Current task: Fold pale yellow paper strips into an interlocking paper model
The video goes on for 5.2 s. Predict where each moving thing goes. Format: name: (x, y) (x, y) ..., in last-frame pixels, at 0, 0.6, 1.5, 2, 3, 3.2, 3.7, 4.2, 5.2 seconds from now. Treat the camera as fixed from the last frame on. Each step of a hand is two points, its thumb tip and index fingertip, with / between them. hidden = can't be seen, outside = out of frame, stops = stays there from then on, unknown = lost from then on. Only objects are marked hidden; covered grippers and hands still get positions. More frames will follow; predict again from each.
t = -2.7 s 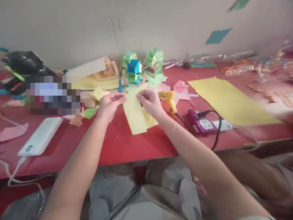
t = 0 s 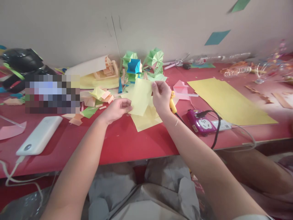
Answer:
pale yellow paper strip: (141, 98) (140, 101) (134, 111) (135, 110) (132, 109) (133, 108) (132, 108) (127, 110) (129, 109)
left hand: (137, 110)/(133, 107) (138, 110)/(131, 113) (130, 97)/(126, 99) (130, 96)/(126, 97) (131, 97)/(128, 96) (131, 96)/(128, 97) (129, 98)/(126, 96) (128, 96)/(126, 94) (134, 101)/(130, 99)
right hand: (152, 80)/(152, 86) (150, 82)/(150, 88) (137, 90)/(140, 95) (138, 89)/(141, 94) (132, 96)/(140, 101) (133, 95)/(140, 101) (135, 95)/(134, 97) (138, 100)/(131, 102) (134, 97)/(134, 101)

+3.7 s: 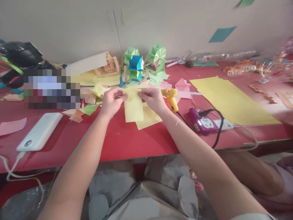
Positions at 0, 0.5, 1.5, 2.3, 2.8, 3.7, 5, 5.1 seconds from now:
pale yellow paper strip: (133, 106) (128, 107) (130, 106) (131, 107) (133, 107) (133, 106) (129, 109) (128, 109)
left hand: (130, 95)/(127, 93) (129, 93)/(127, 91) (135, 98)/(131, 96) (135, 99)/(132, 96) (135, 98)/(134, 98) (136, 98)/(133, 96) (133, 95)/(129, 96) (132, 94)/(128, 95)
right hand: (136, 93)/(135, 94) (139, 97)/(132, 99) (135, 95)/(135, 99) (132, 95)/(137, 98) (132, 92)/(139, 98) (133, 93)/(138, 98) (130, 98)/(134, 103) (131, 98)/(135, 102)

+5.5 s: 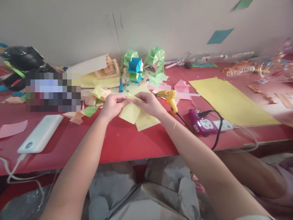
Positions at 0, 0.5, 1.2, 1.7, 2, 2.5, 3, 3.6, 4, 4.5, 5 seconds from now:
pale yellow paper strip: (130, 111) (133, 106) (134, 102) (131, 103) (134, 104) (132, 106) (132, 107) (133, 108) (130, 109) (127, 109) (131, 107)
left hand: (133, 100)/(131, 100) (132, 99)/(130, 99) (133, 99)/(134, 96) (130, 95)/(127, 96) (133, 96)/(130, 97) (133, 95)/(133, 95) (135, 100)/(129, 100) (133, 99)/(130, 98) (128, 97)/(128, 96) (131, 99)/(128, 95) (133, 98)/(130, 96)
right hand: (132, 100)/(134, 102) (132, 102)/(137, 102) (136, 101)/(141, 104) (136, 100)/(130, 97) (135, 96)/(136, 99) (132, 101)/(130, 101) (136, 96)/(133, 94) (135, 96)/(133, 95) (140, 103)/(127, 101) (133, 111)/(125, 98) (133, 95)/(138, 98)

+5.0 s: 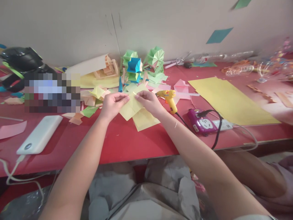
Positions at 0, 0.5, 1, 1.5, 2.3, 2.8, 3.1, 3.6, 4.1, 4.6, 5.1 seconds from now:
left hand: (133, 98)/(129, 96) (134, 101)/(129, 100) (135, 102)/(130, 102) (134, 99)/(131, 100) (131, 99)/(129, 99) (132, 99)/(131, 96) (132, 97)/(129, 98) (131, 95)/(129, 95) (130, 97)/(127, 93) (132, 100)/(128, 95) (131, 101)/(130, 95)
right hand: (132, 95)/(137, 99) (131, 96)/(138, 103) (132, 96)/(136, 100) (131, 95)/(140, 103) (135, 103)/(141, 104) (132, 101)/(135, 103) (133, 105)/(133, 104) (136, 98)/(135, 99) (133, 96)/(139, 101) (132, 96)/(141, 103) (131, 96)/(142, 102)

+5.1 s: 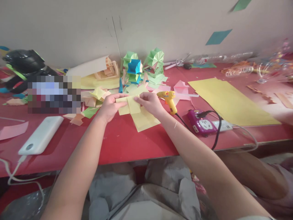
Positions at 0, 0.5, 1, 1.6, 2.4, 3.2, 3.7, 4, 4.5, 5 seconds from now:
pale yellow paper strip: (130, 105) (129, 106) (129, 106) (128, 106) (129, 110) (126, 113) (127, 110) (131, 106) (132, 105) (133, 102)
right hand: (131, 97)/(142, 103) (130, 98)/(142, 103) (131, 97)/(142, 104) (132, 96)/(139, 104) (133, 103)/(140, 108) (129, 104)/(136, 109) (130, 105)/(132, 105) (133, 105)/(135, 103) (135, 106)/(137, 106) (130, 103)/(137, 101)

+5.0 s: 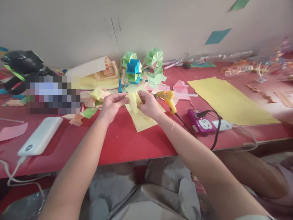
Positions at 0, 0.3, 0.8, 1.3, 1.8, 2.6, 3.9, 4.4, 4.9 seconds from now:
pale yellow paper strip: (133, 102) (132, 102) (133, 101) (131, 101) (130, 102) (130, 102) (131, 108) (130, 104) (133, 100)
left hand: (131, 99)/(129, 94) (129, 97)/(128, 94) (133, 100)/(130, 96) (133, 100)/(131, 98) (132, 100)/(130, 102) (132, 102)/(129, 103) (132, 102)/(129, 101) (133, 102)/(129, 101) (136, 101)/(129, 104)
right hand: (129, 103)/(136, 101) (129, 103)/(135, 103) (134, 95)/(139, 95) (131, 98)/(130, 99) (132, 100)/(129, 100) (131, 100)/(128, 99) (130, 101)/(132, 103) (132, 97)/(135, 101) (136, 91)/(138, 96)

